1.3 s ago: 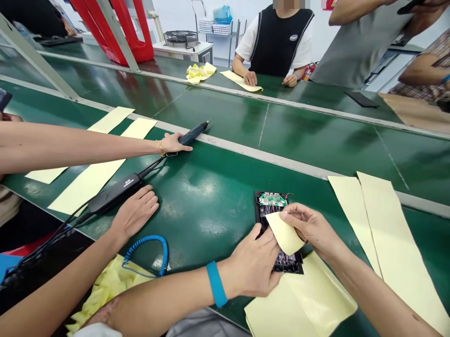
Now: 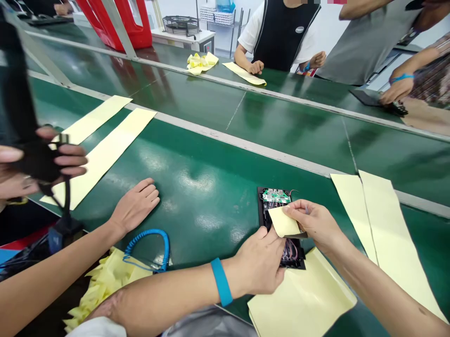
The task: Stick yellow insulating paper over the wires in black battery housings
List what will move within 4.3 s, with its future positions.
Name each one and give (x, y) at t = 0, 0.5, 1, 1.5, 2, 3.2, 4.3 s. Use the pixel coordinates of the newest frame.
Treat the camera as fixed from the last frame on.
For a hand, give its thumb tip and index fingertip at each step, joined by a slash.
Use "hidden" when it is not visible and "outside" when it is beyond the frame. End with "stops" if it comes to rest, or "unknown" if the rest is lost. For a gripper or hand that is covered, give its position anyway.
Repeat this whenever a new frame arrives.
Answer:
left hand: (291, 269)/(286, 241) (290, 268)/(286, 241) (291, 268)/(287, 241) (290, 268)/(287, 236) (289, 267)/(287, 241) (285, 265)/(294, 244) (285, 267)/(293, 252)
right hand: (281, 207)/(289, 213) (279, 210)/(286, 213) (281, 210)/(286, 214) (279, 210)/(290, 210) (287, 204)/(295, 210) (283, 210)/(278, 213) (283, 210)/(278, 215)

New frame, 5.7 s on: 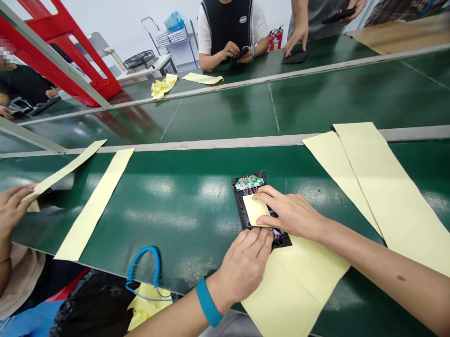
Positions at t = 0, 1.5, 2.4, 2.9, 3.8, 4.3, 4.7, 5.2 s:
small yellow insulating paper pad: (257, 210) (258, 214) (257, 213) (259, 213) (258, 211) (259, 211) (258, 212) (262, 219)
folded yellow backing sheet: (295, 285) (295, 285) (295, 285) (295, 285) (295, 285) (292, 292) (330, 267) (377, 237)
left hand: (263, 251)/(273, 235) (263, 253)/(262, 237) (264, 253)/(273, 229) (264, 253)/(272, 232) (266, 254)/(271, 229) (267, 254)/(271, 232) (267, 254)/(273, 234) (274, 222)/(274, 226)
right hand: (258, 215)/(254, 199) (262, 220)/(255, 202) (284, 241)/(277, 235) (283, 241)/(270, 241) (291, 246)/(270, 240) (317, 252)/(323, 243) unknown

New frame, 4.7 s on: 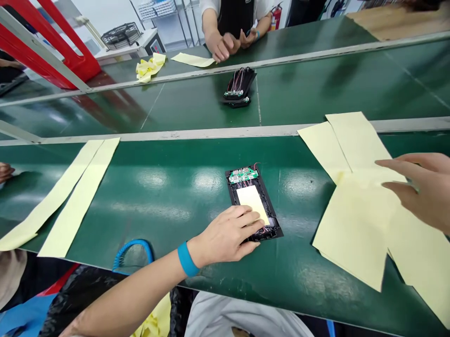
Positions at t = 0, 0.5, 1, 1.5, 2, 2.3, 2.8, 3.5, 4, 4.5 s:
folded yellow backing sheet: (317, 252) (361, 224) stops
left hand: (260, 244)/(266, 225) (267, 214)/(267, 217) (267, 217)/(267, 213) (269, 216)/(269, 220) (261, 218)/(266, 221) (260, 218)/(266, 221) (259, 218)/(265, 221) (263, 221)/(274, 216) (264, 256)/(268, 226) (260, 249)/(263, 230)

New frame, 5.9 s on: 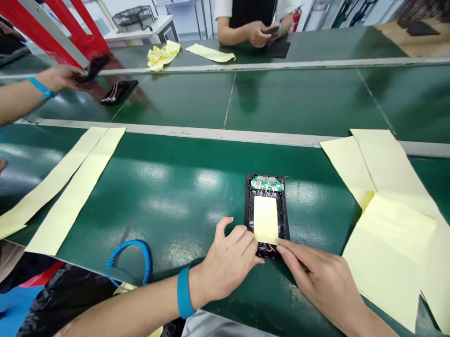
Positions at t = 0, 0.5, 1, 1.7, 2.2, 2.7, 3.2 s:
left hand: (265, 257)/(256, 247) (274, 196)/(272, 201) (272, 195)/(271, 201) (272, 195)/(271, 201) (272, 197)/(267, 201) (262, 200)/(264, 203) (265, 199)/(263, 205)
right hand: (284, 254)/(277, 245) (287, 261)/(278, 254) (289, 262)/(279, 255) (292, 260)/(279, 254) (297, 259)/(278, 256) (296, 259)/(279, 257) (293, 258)/(278, 257)

